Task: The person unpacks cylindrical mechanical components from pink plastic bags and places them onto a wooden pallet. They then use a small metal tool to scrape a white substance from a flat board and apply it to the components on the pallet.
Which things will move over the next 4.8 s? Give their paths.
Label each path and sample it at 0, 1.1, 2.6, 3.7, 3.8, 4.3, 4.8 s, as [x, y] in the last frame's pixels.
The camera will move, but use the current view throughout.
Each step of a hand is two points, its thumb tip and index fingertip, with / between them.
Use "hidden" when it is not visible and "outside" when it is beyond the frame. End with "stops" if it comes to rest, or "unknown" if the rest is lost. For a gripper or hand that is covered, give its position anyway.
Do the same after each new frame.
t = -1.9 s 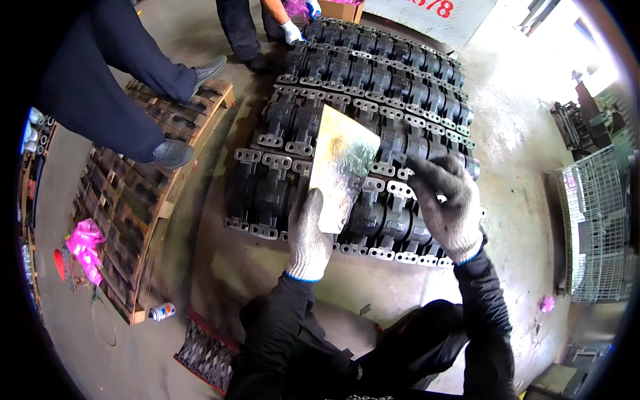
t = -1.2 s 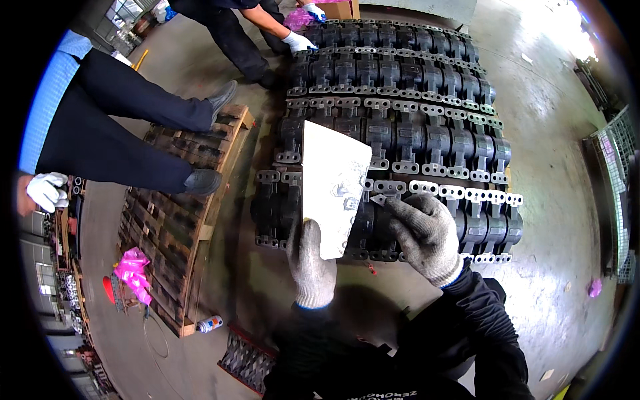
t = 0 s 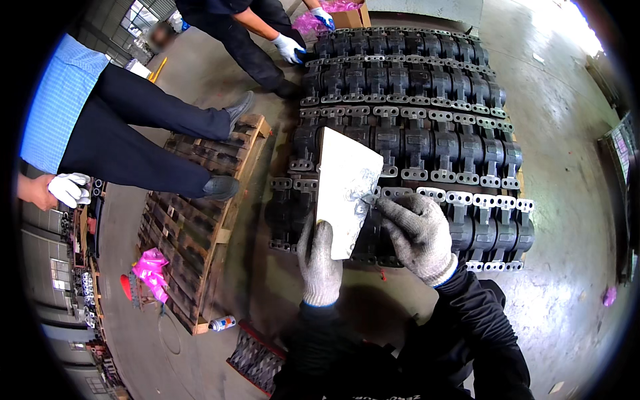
flat wooden board with grey paste: [346, 190] [346, 188] [313, 194] [310, 195] [310, 195] [312, 195] [315, 195]
small metal scraper: [371, 200] [369, 205] [455, 159] hidden hidden hidden hidden
left hand: [322, 223]/[325, 202] [332, 229]/[326, 204] [288, 225]/[296, 206] stops
right hand: [391, 223]/[381, 199] [383, 213]/[374, 208] [457, 167]/[456, 159] [452, 159]/[451, 155] stops

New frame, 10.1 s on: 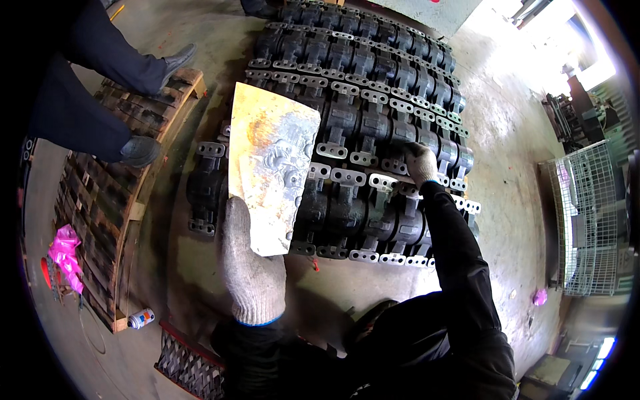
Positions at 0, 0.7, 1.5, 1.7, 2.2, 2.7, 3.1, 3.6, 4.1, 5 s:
flat wooden board with grey paste: [271, 163] [272, 161] [288, 153] [299, 153] [299, 154] [301, 154] [302, 154] [280, 156] stops
small metal scraper: hidden hidden [330, 164] [328, 165] [326, 170] [330, 169] [332, 169] [395, 141] [400, 146] hidden
left hand: [228, 204]/[241, 178] [230, 201]/[243, 176] [257, 196]/[260, 174] [264, 198]/[268, 175] [265, 200]/[266, 176] [271, 198]/[270, 174] [270, 196]/[272, 173] [243, 199]/[250, 175] [244, 203]/[250, 180] [241, 203]/[247, 181]
right hand: [407, 152]/[405, 146] [412, 145]/[411, 139] [356, 187]/[350, 166] [352, 189]/[346, 168] [352, 190]/[345, 171] [355, 189]/[348, 170] [360, 185]/[351, 170] [401, 154]/[398, 140] [404, 150]/[405, 146] [406, 151]/[405, 145]

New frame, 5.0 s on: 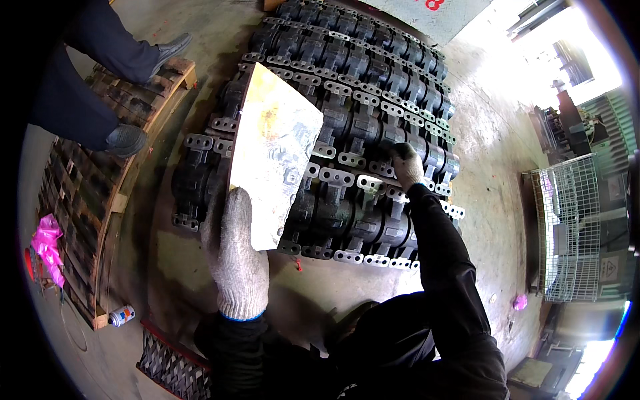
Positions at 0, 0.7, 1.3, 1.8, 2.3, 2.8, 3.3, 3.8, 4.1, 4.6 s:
flat wooden board with grey paste: [273, 151] [275, 150] [277, 149] [276, 149] [274, 148] [267, 149] [261, 149] [256, 154] [260, 153] [270, 152]
left hand: [232, 197]/[238, 175] [238, 196]/[240, 171] [237, 193]/[239, 170] [239, 194]/[240, 168] [240, 191]/[245, 167] [236, 187]/[245, 161] [229, 187]/[242, 162] [223, 193]/[238, 163] [225, 190]/[234, 162] [234, 193]/[238, 166]
right hand: [394, 154]/[393, 148] [394, 154]/[394, 148] [390, 150]/[394, 148] [389, 144]/[395, 144] [387, 141]/[392, 139] [387, 140]/[391, 135] [389, 139]/[393, 135] [386, 140]/[390, 137] [390, 143]/[396, 141] [395, 147]/[398, 145]

